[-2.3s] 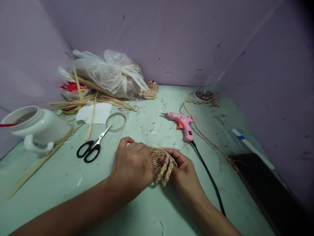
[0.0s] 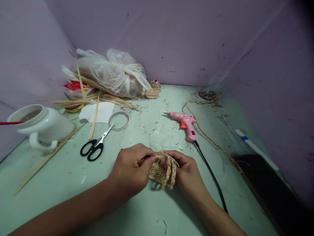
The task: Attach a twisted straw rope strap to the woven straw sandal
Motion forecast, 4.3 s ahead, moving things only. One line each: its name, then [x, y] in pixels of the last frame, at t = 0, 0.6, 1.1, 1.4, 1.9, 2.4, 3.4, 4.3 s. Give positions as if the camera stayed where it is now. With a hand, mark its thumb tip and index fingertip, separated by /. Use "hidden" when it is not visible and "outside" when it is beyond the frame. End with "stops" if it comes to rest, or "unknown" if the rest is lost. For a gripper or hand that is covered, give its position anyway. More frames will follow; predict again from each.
black-handled scissors: [98, 142] [98, 142] [98, 142] [98, 142] [98, 142] [98, 142] [120, 155] [134, 175]
woven straw sandal: [158, 170] [161, 170] [153, 168] [153, 167] [151, 170] [145, 170] [144, 171] [147, 170]
left hand: [150, 157]/[155, 160] [152, 160]/[154, 163] [156, 151]/[153, 154] [160, 151]/[156, 152] [157, 150]/[153, 154] [130, 148]/[128, 148] [124, 159]/[127, 149] [128, 192]/[137, 189]
right hand: [159, 162]/[159, 154] [158, 166]/[161, 158] [166, 169]/[161, 154] [168, 151]/[167, 145] [169, 146]/[166, 151] [157, 156]/[154, 159] [162, 157]/[159, 159] [157, 151]/[157, 150]

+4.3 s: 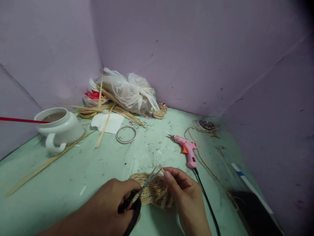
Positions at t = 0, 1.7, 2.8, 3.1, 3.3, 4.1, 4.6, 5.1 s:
black-handled scissors: [139, 193] [147, 200] [141, 202] [144, 200] [145, 200] [136, 174] [105, 140] [104, 143]
woven straw sandal: [151, 190] [148, 186] [145, 186] [145, 185] [145, 185] [150, 191] [150, 191] [156, 197]
left hand: [133, 211]/[141, 209] [149, 219]/[157, 227] [139, 225]/[147, 231] [138, 224]/[146, 226] [140, 227]/[141, 234] [135, 188]/[139, 180] [110, 146]/[112, 143] [164, 169]/[151, 182]
right hand: [164, 173]/[161, 171] [160, 183]/[163, 201] [157, 190]/[156, 203] [156, 190]/[157, 204] [156, 189]/[155, 199] [163, 177]/[160, 184] [164, 173]/[158, 176] [162, 178]/[156, 182]

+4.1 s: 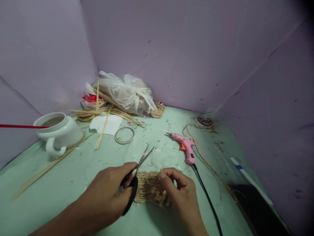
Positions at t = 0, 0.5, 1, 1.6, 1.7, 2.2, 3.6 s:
black-handled scissors: [134, 172] [104, 142] [103, 144] stops
woven straw sandal: [149, 188] [149, 188] [155, 194] [159, 190] [158, 190] [151, 188] [153, 193]
left hand: [134, 186]/[138, 178] [109, 147]/[112, 145] [163, 166]/[150, 180] [154, 174]/[153, 182] [155, 174]/[153, 183] [151, 171]/[150, 173] [157, 179]/[155, 182]
right hand: [161, 174]/[159, 181] [162, 170]/[157, 174] [160, 175]/[155, 180] [160, 175]/[157, 178] [161, 176]/[158, 179] [167, 173]/[165, 179] [160, 179]/[159, 176]

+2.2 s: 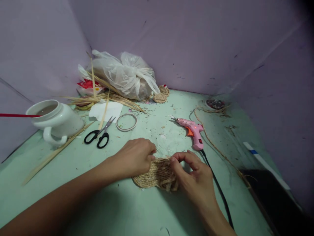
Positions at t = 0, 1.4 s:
left hand: [155, 157]/[155, 160] [161, 165]/[159, 168]
right hand: [172, 159]/[171, 165] [165, 165]/[164, 162]

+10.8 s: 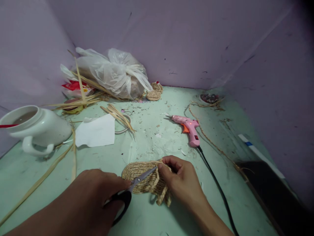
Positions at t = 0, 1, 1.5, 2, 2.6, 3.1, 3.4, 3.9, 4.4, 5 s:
black-handled scissors: hidden [136, 181] [135, 182] [100, 169] [97, 166] stops
woven straw sandal: [147, 179] [152, 181] [152, 181] [153, 176] [153, 195] [152, 193] [153, 199] [152, 205] [152, 206] [155, 205]
right hand: [160, 166]/[158, 170] [158, 167]/[158, 171] [162, 165]/[165, 167] [162, 162]/[165, 166] [161, 172]/[161, 177] [159, 165]/[160, 172] [159, 175]/[153, 170] [159, 187]/[157, 183] [163, 186]/[161, 188] [170, 168]/[163, 174]

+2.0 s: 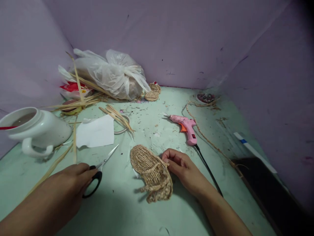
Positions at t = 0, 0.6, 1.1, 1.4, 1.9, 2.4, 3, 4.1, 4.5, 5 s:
woven straw sandal: [152, 174] [152, 192] [151, 190] [152, 195] [152, 201] [151, 202] [155, 201] [149, 167] [155, 172] [152, 169]
left hand: [83, 177]/[99, 173] [141, 172]/[151, 178] [140, 169]/[150, 177] [140, 174]/[150, 180] [140, 180]/[150, 186] [142, 180]/[148, 188] [141, 181]/[150, 189] [149, 162]/[144, 159] [152, 176]/[146, 181] [142, 163]/[139, 160]
right hand: [161, 160]/[164, 164] [160, 170]/[160, 175] [157, 163]/[159, 170] [158, 172]/[152, 168] [158, 184]/[156, 180] [162, 184]/[160, 185] [168, 165]/[162, 172] [157, 167]/[159, 160] [164, 163]/[161, 163] [156, 167]/[160, 158]

